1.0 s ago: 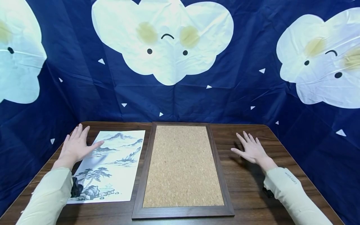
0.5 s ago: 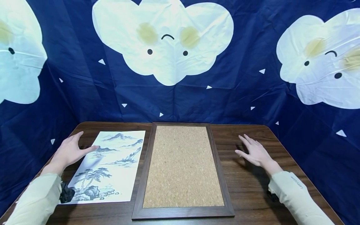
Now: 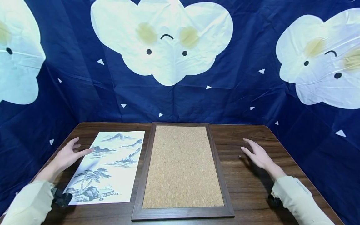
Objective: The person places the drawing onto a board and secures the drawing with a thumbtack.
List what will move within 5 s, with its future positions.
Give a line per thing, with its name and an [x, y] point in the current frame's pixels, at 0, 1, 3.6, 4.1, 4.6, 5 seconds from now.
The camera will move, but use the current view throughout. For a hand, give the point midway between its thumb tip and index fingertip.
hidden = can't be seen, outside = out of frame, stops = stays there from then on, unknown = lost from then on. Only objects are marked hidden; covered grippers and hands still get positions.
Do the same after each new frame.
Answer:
ink landscape drawing: [110, 164] [110, 163] hidden [113, 142] [116, 130] [140, 135]
small metal thumbtack: [240, 156] [240, 156] [239, 157] [240, 157] [233, 157] [232, 157]
left hand: [77, 144] [81, 162] unknown
right hand: [239, 144] [238, 152] [236, 156] [236, 156] [229, 157] [229, 157]

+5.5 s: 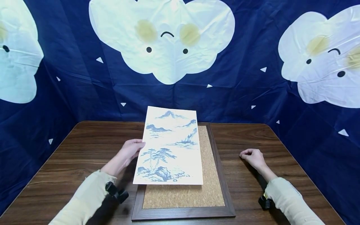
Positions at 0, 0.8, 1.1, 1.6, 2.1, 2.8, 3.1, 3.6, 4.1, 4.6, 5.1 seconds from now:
ink landscape drawing: [170, 144] [181, 160] [182, 161] stops
small metal thumbtack: [240, 156] [240, 156] [240, 156] [240, 156] [240, 156] [240, 156] [237, 155] [228, 154] [220, 153] [218, 153] [214, 152]
left hand: [140, 144] [152, 157] [151, 158] [151, 160] [150, 160] [150, 163] [146, 159] [134, 148] [138, 154] [141, 158] [141, 158]
right hand: [237, 156] [237, 156] [236, 156] [237, 156] [237, 156] [237, 155] [234, 154] [225, 153] [218, 152] [215, 153] [211, 151]

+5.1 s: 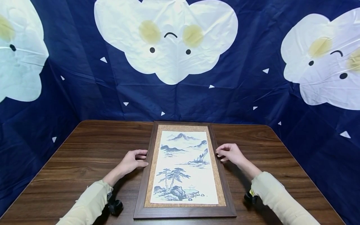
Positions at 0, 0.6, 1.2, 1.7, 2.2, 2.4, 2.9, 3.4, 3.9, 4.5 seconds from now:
small metal thumbtack: [216, 153] [212, 148] [212, 143] [206, 139] [200, 136] [198, 135] [194, 133] [190, 133] [187, 134] [186, 134]
right hand: [212, 152] [208, 148] [207, 142] [202, 141] [196, 138] [193, 137] [189, 133] [185, 133] [182, 134] [182, 134]

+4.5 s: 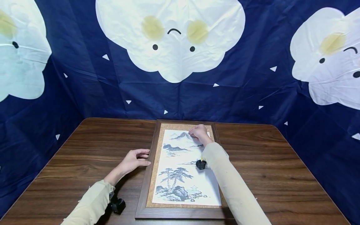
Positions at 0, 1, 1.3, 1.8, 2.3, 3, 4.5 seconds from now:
right hand: [185, 133] [185, 133] [185, 133] [186, 132] [186, 132] [187, 133] [210, 133]

